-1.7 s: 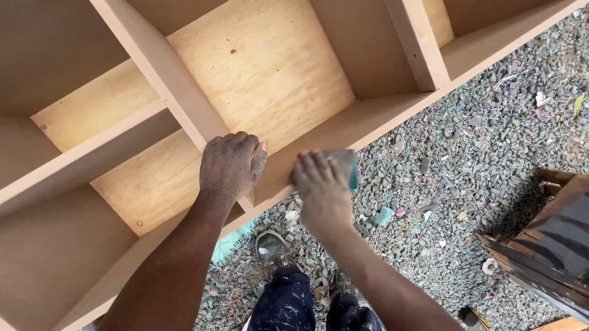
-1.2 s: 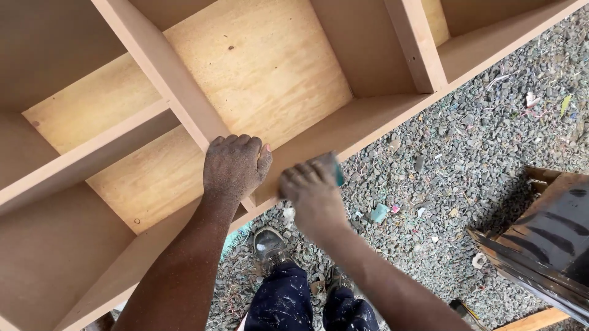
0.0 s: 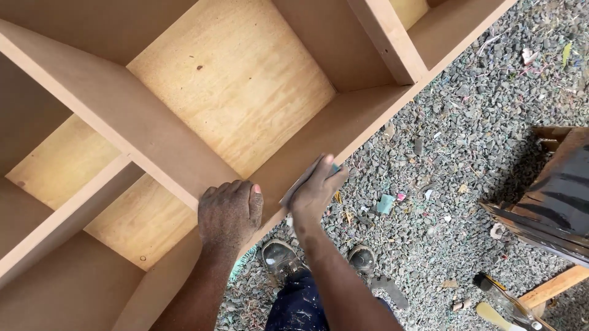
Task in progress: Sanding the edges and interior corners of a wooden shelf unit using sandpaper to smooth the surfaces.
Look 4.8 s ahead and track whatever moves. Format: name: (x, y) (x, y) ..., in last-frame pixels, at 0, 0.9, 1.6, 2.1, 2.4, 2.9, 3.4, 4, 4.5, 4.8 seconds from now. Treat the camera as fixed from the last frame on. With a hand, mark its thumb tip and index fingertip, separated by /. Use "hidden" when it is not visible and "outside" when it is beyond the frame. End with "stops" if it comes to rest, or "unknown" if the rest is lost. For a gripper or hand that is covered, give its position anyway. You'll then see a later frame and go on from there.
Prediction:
folded grey sandpaper with teal backing: (306, 182) (301, 153) (317, 154) (382, 121) (389, 124) (337, 172) (344, 174) (313, 199) (322, 173) (372, 134)
left hand: (258, 187)/(249, 200) (281, 199)/(254, 197) (325, 183)/(302, 176) (367, 199)/(354, 164) (343, 216)/(323, 185) (282, 255)/(244, 242) (250, 234)/(250, 239) (242, 233)/(246, 241) (233, 233)/(245, 241) (232, 233)/(244, 243)
right hand: (331, 154)/(340, 163) (290, 144)/(309, 125) (314, 164)/(328, 127) (390, 110)/(427, 91) (391, 121)/(416, 83) (324, 179)/(339, 163) (315, 191)/(340, 183) (266, 237)/(291, 213) (292, 249)/(254, 224) (347, 192)/(324, 160)

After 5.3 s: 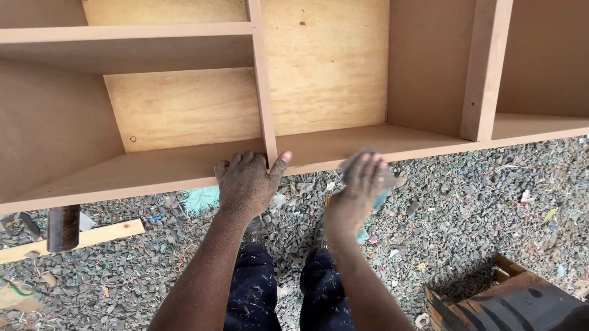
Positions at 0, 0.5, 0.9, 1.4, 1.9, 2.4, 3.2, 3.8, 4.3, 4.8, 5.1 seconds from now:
folded grey sandpaper with teal backing: (368, 175) (343, 157) (418, 152) (317, 179) (224, 203) (224, 203) (248, 209) (360, 182) (335, 187) (366, 143) (371, 144)
left hand: (287, 153)/(265, 169) (278, 149)/(262, 162) (313, 149)/(307, 137) (326, 102)/(316, 130) (348, 159)/(341, 157) (249, 245)/(246, 232) (223, 221)/(226, 222) (305, 141)/(302, 146) (325, 154)/(309, 149) (361, 165)/(315, 161) (376, 158)/(345, 139)
right hand: (348, 193)/(365, 156) (336, 177)/(326, 147) (415, 175)/(444, 133) (387, 185)/(407, 155) (362, 188)/(360, 170) (267, 228)/(257, 218) (242, 212)/(251, 203) (370, 163)/(383, 175) (343, 165)/(362, 175) (376, 112)/(390, 123) (376, 111)/(392, 124)

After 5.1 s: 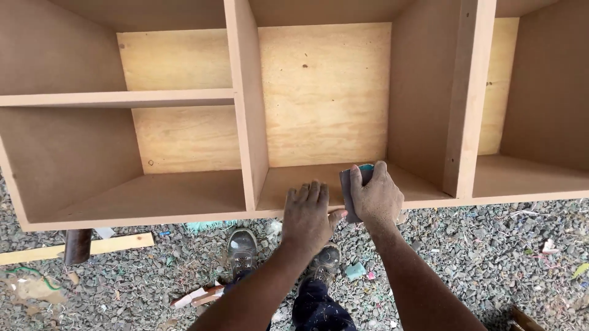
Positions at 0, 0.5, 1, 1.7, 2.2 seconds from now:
folded grey sandpaper with teal backing: (355, 190) (358, 191) (364, 189) (368, 188) (302, 194)
left hand: (348, 211)/(324, 189) (290, 245)/(282, 212) (308, 255)/(301, 218) (254, 219)/(240, 206) (244, 222)/(246, 211)
right hand: (352, 167)/(370, 178) (354, 168)/(370, 180) (353, 169)/(372, 178) (357, 169)/(374, 170) (285, 183)/(299, 181)

